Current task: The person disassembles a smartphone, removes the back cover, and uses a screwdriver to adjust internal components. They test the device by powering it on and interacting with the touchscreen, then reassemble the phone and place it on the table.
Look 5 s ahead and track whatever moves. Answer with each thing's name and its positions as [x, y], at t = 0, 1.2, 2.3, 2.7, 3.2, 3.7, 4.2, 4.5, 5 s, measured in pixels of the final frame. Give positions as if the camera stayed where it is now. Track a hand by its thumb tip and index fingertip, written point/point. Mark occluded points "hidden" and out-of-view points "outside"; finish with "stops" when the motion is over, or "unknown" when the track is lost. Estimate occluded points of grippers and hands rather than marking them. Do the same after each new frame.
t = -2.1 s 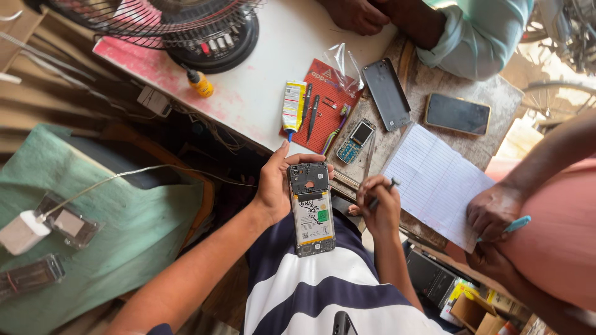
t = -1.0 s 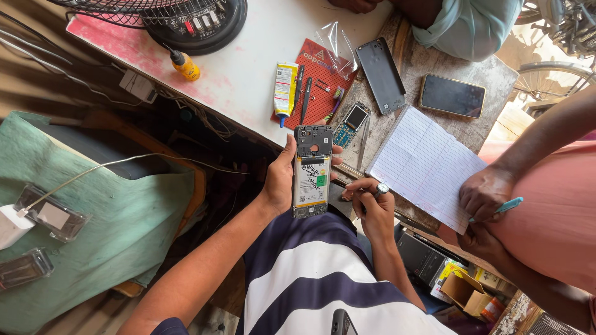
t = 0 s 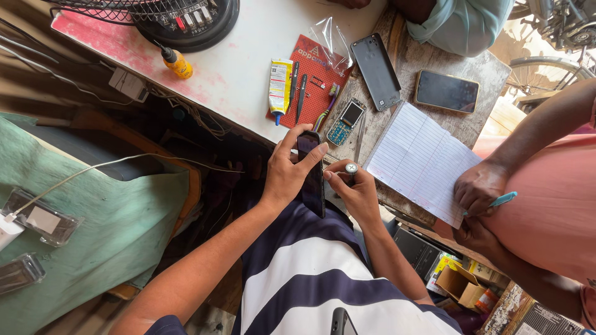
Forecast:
black touchscreen smartphone: [313, 177] [332, 171] [287, 128] [256, 113] [266, 114] [278, 110] [298, 115] stops
small precision screwdriver: [349, 173] [369, 173] [336, 100] [306, 61] [303, 72] stops
black phone back cover: [376, 72] [376, 72] [376, 72] [376, 72] [374, 72] [388, 59] [321, 109] [318, 113] [319, 106]
left hand: [326, 147]/[311, 125] [328, 164]/[319, 125] [278, 115]/[280, 107] [238, 101]/[245, 101] [251, 104]/[258, 98] [277, 114]/[274, 97] [297, 114]/[287, 89] [296, 113]/[287, 90] [292, 116]/[275, 90]
right hand: [327, 173]/[328, 174] [345, 185]/[342, 171] [326, 144]/[326, 116] [305, 99]/[310, 83] [369, 91]/[405, 65] [389, 73]/[399, 66] [323, 124]/[322, 107] [318, 129]/[318, 109] [304, 145]/[314, 111]

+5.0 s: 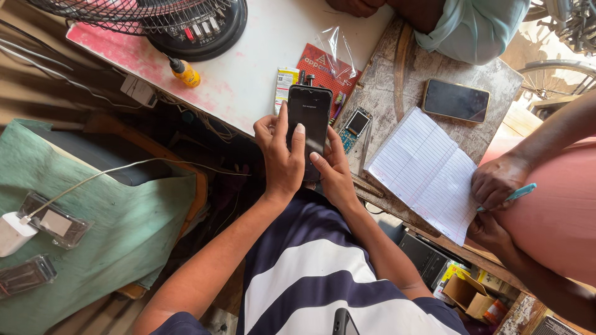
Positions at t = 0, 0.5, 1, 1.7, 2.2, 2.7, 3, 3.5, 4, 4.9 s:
black touchscreen smartphone: [308, 130] [304, 156] [305, 161] [319, 158] [344, 147] [331, 149] [330, 150] [327, 151] stops
left hand: [301, 128]/[284, 102] [294, 126]/[295, 107] [293, 131]/[293, 117] [315, 147]/[314, 132] [318, 158]/[319, 138] [312, 157]/[315, 140] [308, 151]/[316, 140] [313, 150]/[322, 138] [325, 153]/[319, 145] [321, 158]/[323, 141]
right hand: [312, 156]/[323, 122] [314, 177]/[320, 145] [318, 208]/[325, 166] [336, 174]/[350, 142] [384, 145]/[393, 134] [346, 153]/[354, 134] [342, 151]/[349, 139] [329, 152]/[332, 143] [335, 154]/[340, 141] [335, 153]/[337, 147]

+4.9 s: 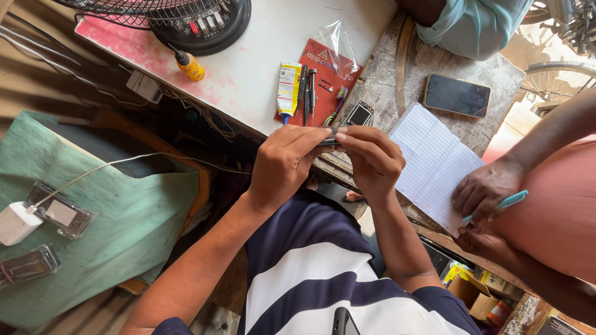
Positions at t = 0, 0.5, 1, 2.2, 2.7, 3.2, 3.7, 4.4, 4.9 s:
black touchscreen smartphone: [329, 140] [338, 133] [330, 138] [324, 134] [296, 129] [248, 113] [255, 105] [271, 102] [270, 103]
small SIM card tray: [326, 86] [326, 86] [326, 86] [326, 86] [326, 86] [327, 85] [327, 88] [321, 109] [320, 110]
left hand: [325, 146]/[328, 128] [324, 146]/[321, 129] [323, 144]/[327, 124] [316, 129]/[315, 107] [287, 148]/[280, 129] [266, 132]/[251, 111] [271, 123]/[262, 108] [293, 122]/[286, 106] [291, 123]/[285, 108]
right hand: [338, 142]/[340, 135] [383, 127]/[386, 119] [334, 141]/[335, 128] [350, 133]/[356, 122] [352, 83]/[347, 77] [333, 88]/[332, 77] [328, 93]/[321, 76] [318, 120]/[323, 98] [318, 120]/[324, 99]

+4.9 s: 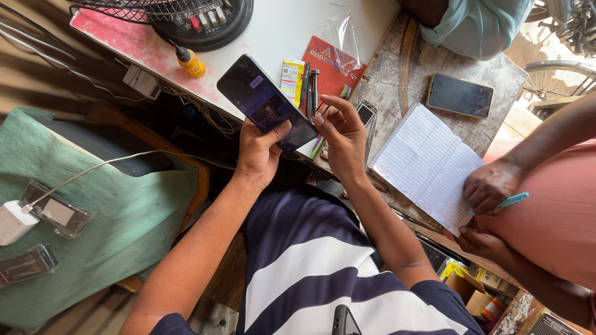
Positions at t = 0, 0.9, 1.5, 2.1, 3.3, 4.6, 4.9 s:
black touchscreen smartphone: [266, 102] [263, 99] [292, 104] [317, 128] [302, 123] [310, 131] [302, 124]
small SIM card tray: [318, 112] [311, 129] hidden hidden hidden hidden hidden
left hand: [288, 123]/[281, 108] [286, 120]/[277, 107] [243, 108]/[278, 96] [277, 116]/[334, 125] [273, 121]/[315, 124] [282, 134]/[328, 135] [272, 128]/[319, 124]
right hand: [315, 120]/[321, 99] [306, 138]/[315, 119] [345, 118]/[350, 105] [355, 112]/[353, 80] [329, 153]/[333, 126] [341, 117]/[362, 84] [354, 128]/[362, 112]

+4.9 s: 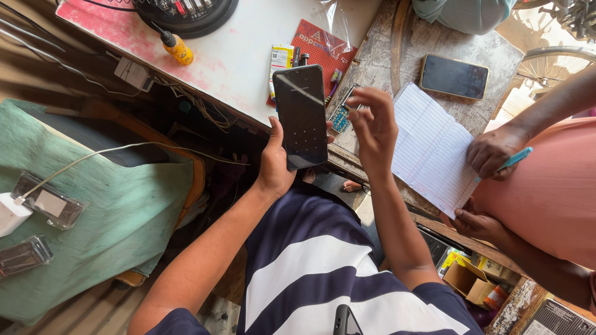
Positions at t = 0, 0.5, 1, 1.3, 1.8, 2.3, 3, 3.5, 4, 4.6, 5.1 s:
black touchscreen smartphone: [302, 117] [273, 22] outside outside outside outside outside outside outside [317, 45] [271, 108]
dark phone in a thick case: [346, 321] [346, 321] [346, 321] [351, 325] [342, 306] [449, 273] [335, 295] [350, 265] hidden hidden hidden
left hand: [268, 116]/[316, 111] [316, 57]/[273, 26] [336, 22]/outside [341, 11]/outside [312, 58]/[299, 45] [314, 106]/[323, 113] [338, 126]/[341, 133] [333, 121]/[337, 128] [327, 123]/[328, 124] [391, 68]/[354, 34] [304, 95]/[345, 86]
right hand: [350, 112]/[358, 95] [360, 183]/[360, 175] [404, 292]/[330, 289] outside [375, 277]/[338, 296] [485, 318]/[465, 253] [341, 263]/[336, 261] [368, 255]/[352, 247] [362, 228]/[356, 224] [377, 240]/[373, 234] [393, 222]/[396, 215]

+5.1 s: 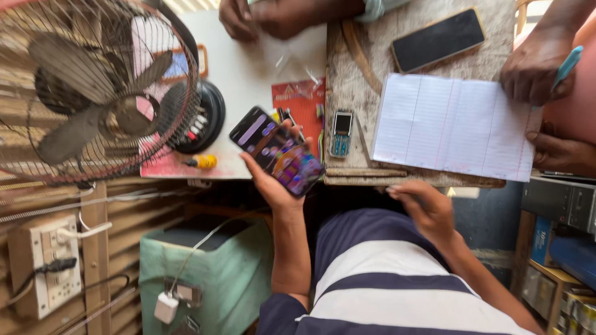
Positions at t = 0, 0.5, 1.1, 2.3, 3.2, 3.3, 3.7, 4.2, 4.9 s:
black touchscreen smartphone: [277, 152] [297, 149] [301, 146] [312, 145] [302, 145] [302, 142] [298, 141] [303, 148] [302, 147]
left hand: [239, 156]/[270, 123] [254, 158]/[289, 125] [262, 152]/[300, 127] [271, 155]/[307, 133] [256, 155]/[295, 127] [255, 153]/[296, 126] [250, 152]/[293, 124] [257, 158]/[296, 130] [257, 158]/[295, 130]
right hand: [400, 195]/[395, 188] [320, 206]/[313, 176] [319, 186]/[316, 153] [313, 183]/[309, 156] [317, 176]/[311, 149] [318, 178]/[311, 151] [320, 196]/[314, 173] [323, 184]/[315, 157] [325, 196]/[315, 167]

